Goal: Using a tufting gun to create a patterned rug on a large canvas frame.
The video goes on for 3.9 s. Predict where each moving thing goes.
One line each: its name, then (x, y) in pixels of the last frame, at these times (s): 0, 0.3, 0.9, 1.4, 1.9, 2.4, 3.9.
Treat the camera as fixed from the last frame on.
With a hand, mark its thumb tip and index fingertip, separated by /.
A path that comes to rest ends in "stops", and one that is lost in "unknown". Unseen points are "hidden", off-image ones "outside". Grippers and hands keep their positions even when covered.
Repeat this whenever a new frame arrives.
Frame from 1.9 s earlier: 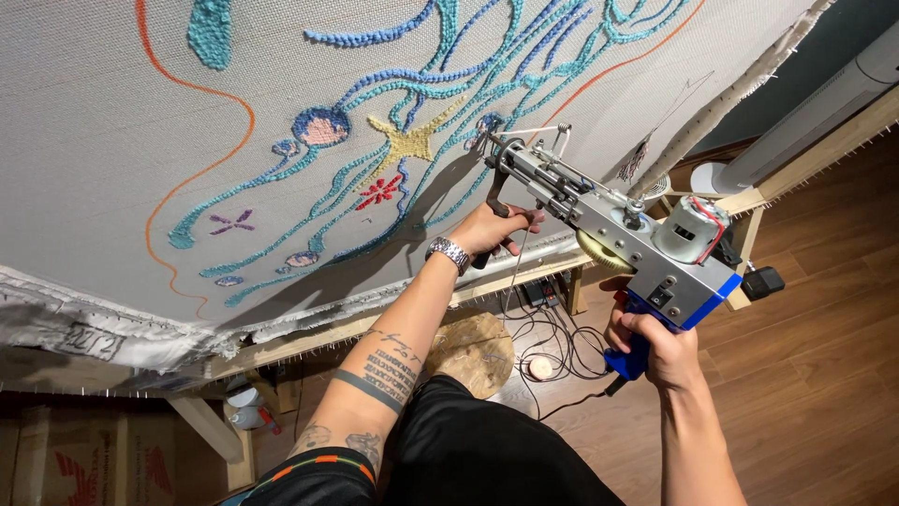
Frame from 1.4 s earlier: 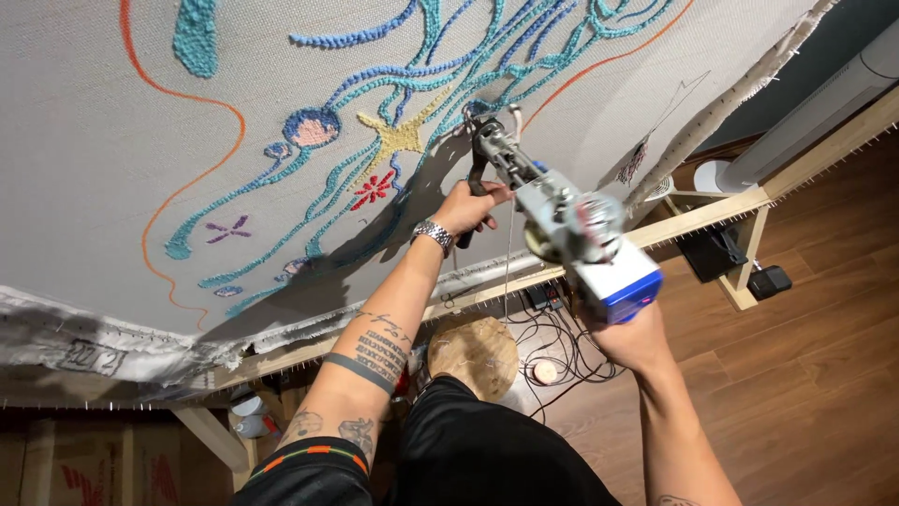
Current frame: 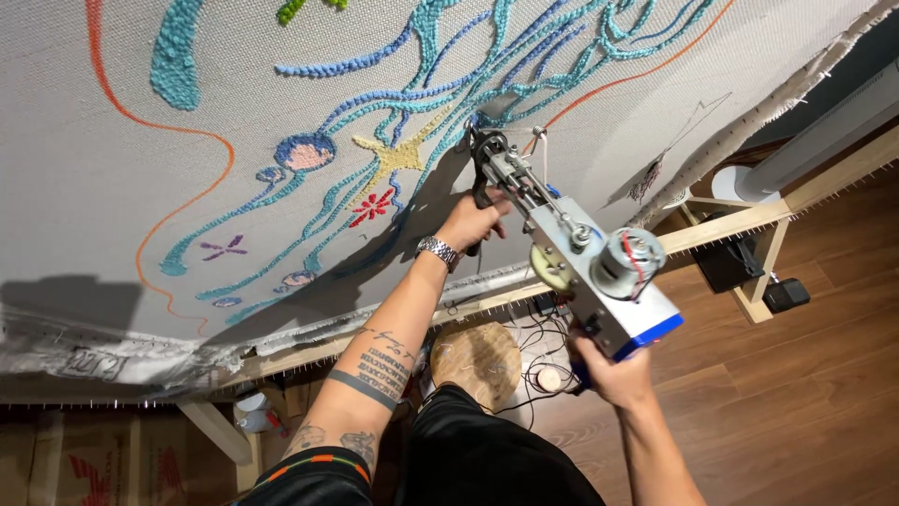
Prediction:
silver and blue tufting gun: (576, 250) (648, 280) (698, 295) (711, 292) (716, 294) (705, 293) (704, 323)
left hand: (508, 208)/(501, 196) (556, 248)/(563, 238) (576, 258)/(590, 243) (478, 162)/(473, 163) (492, 206)/(495, 205) (472, 158)/(469, 153) (485, 180)/(483, 136)
right hand: (571, 338)/(582, 332) (633, 365)/(645, 356) (720, 409)/(688, 349) (724, 407)/(696, 354) (728, 407)/(701, 356) (721, 409)/(693, 358) (734, 440)/(693, 374)

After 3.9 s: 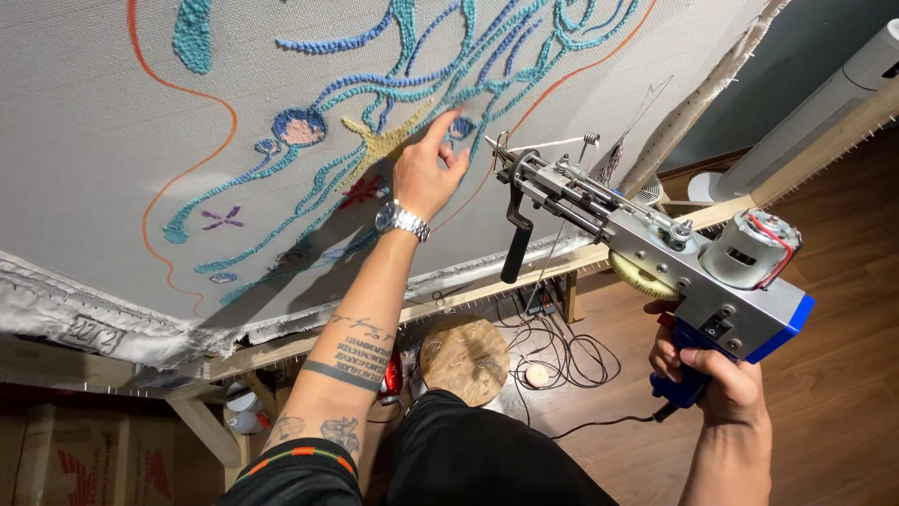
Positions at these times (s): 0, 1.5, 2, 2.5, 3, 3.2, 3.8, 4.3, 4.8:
silver and blue tufting gun: (657, 259) (644, 229) (642, 222) (643, 221) (643, 226) (630, 234) (609, 232) (599, 225) (581, 222)
left hand: (464, 150)/(460, 110) (527, 219)/(545, 216) (524, 218)/(543, 215) (520, 231)/(542, 225) (525, 241)/(540, 242) (525, 231)/(529, 237) (512, 227)/(519, 233) (513, 220)/(517, 228) (512, 207)/(513, 215)
right hand: (686, 354)/(652, 307) (672, 308)/(638, 290) (672, 298)/(633, 277) (674, 297)/(635, 278) (675, 303)/(635, 285) (650, 309)/(625, 287) (621, 309)/(618, 301) (611, 305)/(608, 292) (589, 294)/(593, 296)

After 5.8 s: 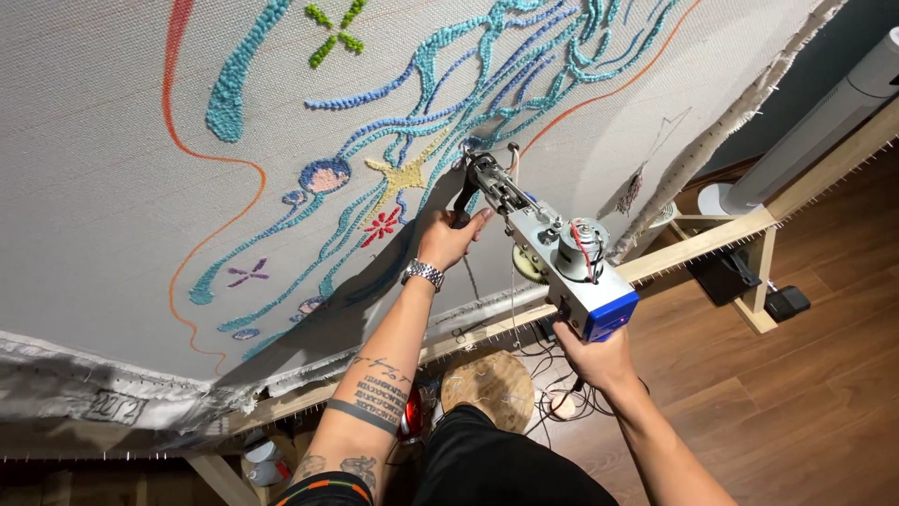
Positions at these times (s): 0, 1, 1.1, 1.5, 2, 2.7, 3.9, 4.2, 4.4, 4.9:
silver and blue tufting gun: (548, 246) (587, 253) (603, 258) (648, 279) (694, 280) (674, 280) (657, 270) (634, 265) (628, 262) (619, 256)
left hand: (488, 215)/(473, 243) (533, 229)/(522, 216) (542, 243)/(538, 236) (565, 259)/(577, 263) (472, 184)/(493, 187) (552, 268)/(558, 236) (553, 266)/(567, 268) (551, 260)/(547, 252) (550, 253)/(548, 247) (543, 247)/(539, 243)
right hand: (558, 324)/(575, 313) (598, 333)/(603, 327) (613, 335)/(620, 329) (679, 366)/(660, 327) (722, 379)/(687, 329) (714, 376)/(678, 329) (687, 354)/(655, 325) (656, 352)/(639, 330) (649, 347)/(633, 327) (635, 340)/(622, 321)

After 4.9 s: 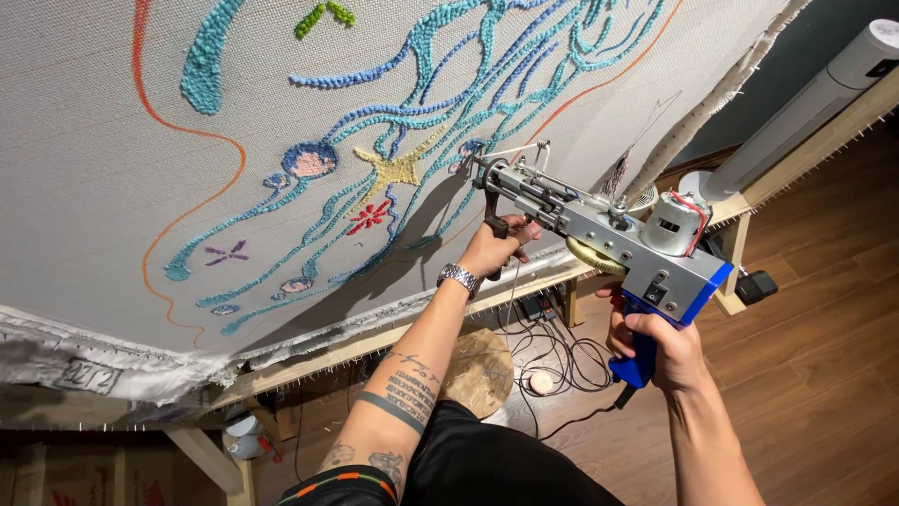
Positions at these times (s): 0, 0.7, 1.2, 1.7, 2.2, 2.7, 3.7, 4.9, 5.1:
silver and blue tufting gun: (611, 240) (538, 230) (541, 227) (546, 228) (629, 257) (629, 254) (625, 255) (645, 256) (645, 255)
left hand: (535, 230)/(531, 226) (482, 206)/(472, 207) (477, 189)/(463, 216) (487, 192)/(475, 218) (552, 226)/(556, 237) (554, 241)/(553, 245) (539, 240)/(542, 246) (539, 234)/(556, 237) (539, 235)/(557, 234)
right hand: (624, 324)/(612, 304) (545, 316)/(569, 284) (543, 308)/(555, 297) (553, 319)/(564, 314) (629, 333)/(641, 333) (642, 339)/(642, 334) (643, 339)/(633, 324) (656, 326)/(639, 312) (656, 326)/(636, 311)

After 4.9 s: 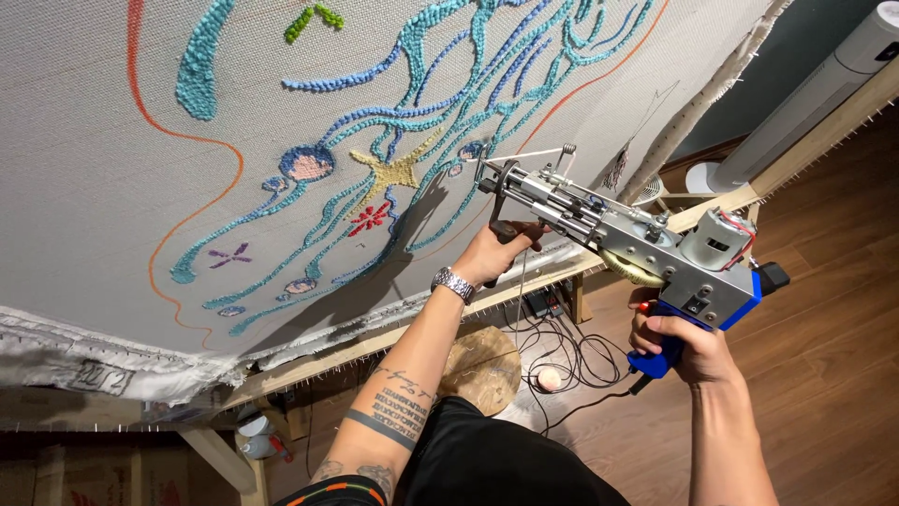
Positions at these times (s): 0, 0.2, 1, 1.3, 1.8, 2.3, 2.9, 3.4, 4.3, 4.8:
silver and blue tufting gun: (639, 252) (639, 250) (637, 252) (628, 247) (617, 238) (535, 226) (536, 219) (538, 217) (655, 248) (629, 250)
left hand: (533, 232)/(550, 234) (533, 233)/(551, 232) (546, 245)/(546, 242) (545, 238)/(539, 233) (540, 229)/(533, 224) (497, 208)/(492, 200) (478, 195)/(481, 183) (479, 191)/(482, 178) (572, 220)/(571, 226) (555, 233)/(554, 234)
right hand: (651, 322)/(634, 308) (652, 323)/(632, 307) (641, 327)/(630, 314) (634, 322)/(630, 312) (619, 315)/(624, 309) (560, 313)/(580, 292) (540, 302)/(550, 295) (541, 297)/(554, 290) (654, 339)/(651, 318) (640, 340)/(636, 332)

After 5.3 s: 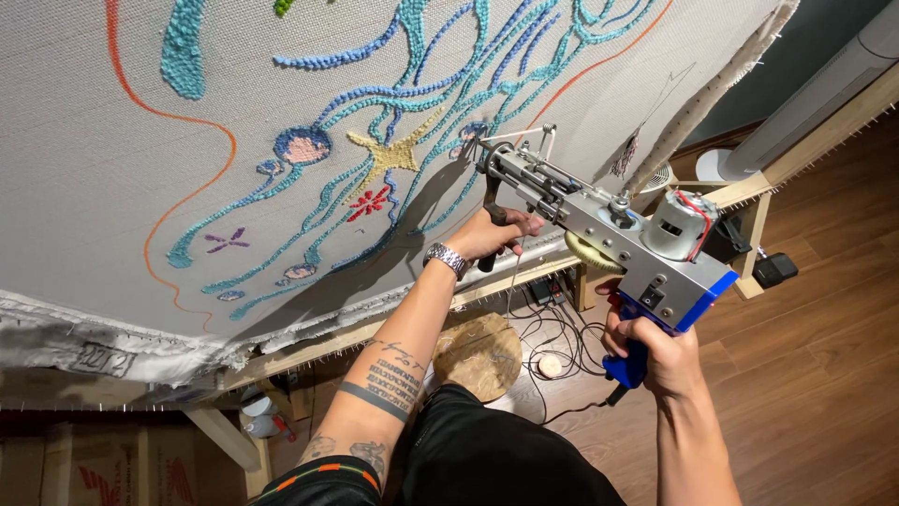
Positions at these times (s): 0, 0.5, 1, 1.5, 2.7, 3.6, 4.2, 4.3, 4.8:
silver and blue tufting gun: (607, 236) (616, 236) (568, 219) (552, 218) (549, 216) (543, 218) (565, 219) (584, 217) (647, 235)
left hand: (540, 226)/(536, 223) (544, 227)/(542, 223) (516, 197)/(510, 194) (479, 185)/(479, 185) (478, 178)/(473, 182) (478, 174)/(476, 178) (500, 178)/(494, 174) (520, 189)/(513, 181) (561, 220)/(575, 216)
right hand: (614, 326)/(610, 315) (624, 329)/(613, 300) (578, 308)/(595, 285) (536, 304)/(528, 273) (528, 302)/(522, 272) (526, 300)/(519, 289) (549, 300)/(547, 298) (577, 304)/(585, 304) (673, 327)/(664, 288)

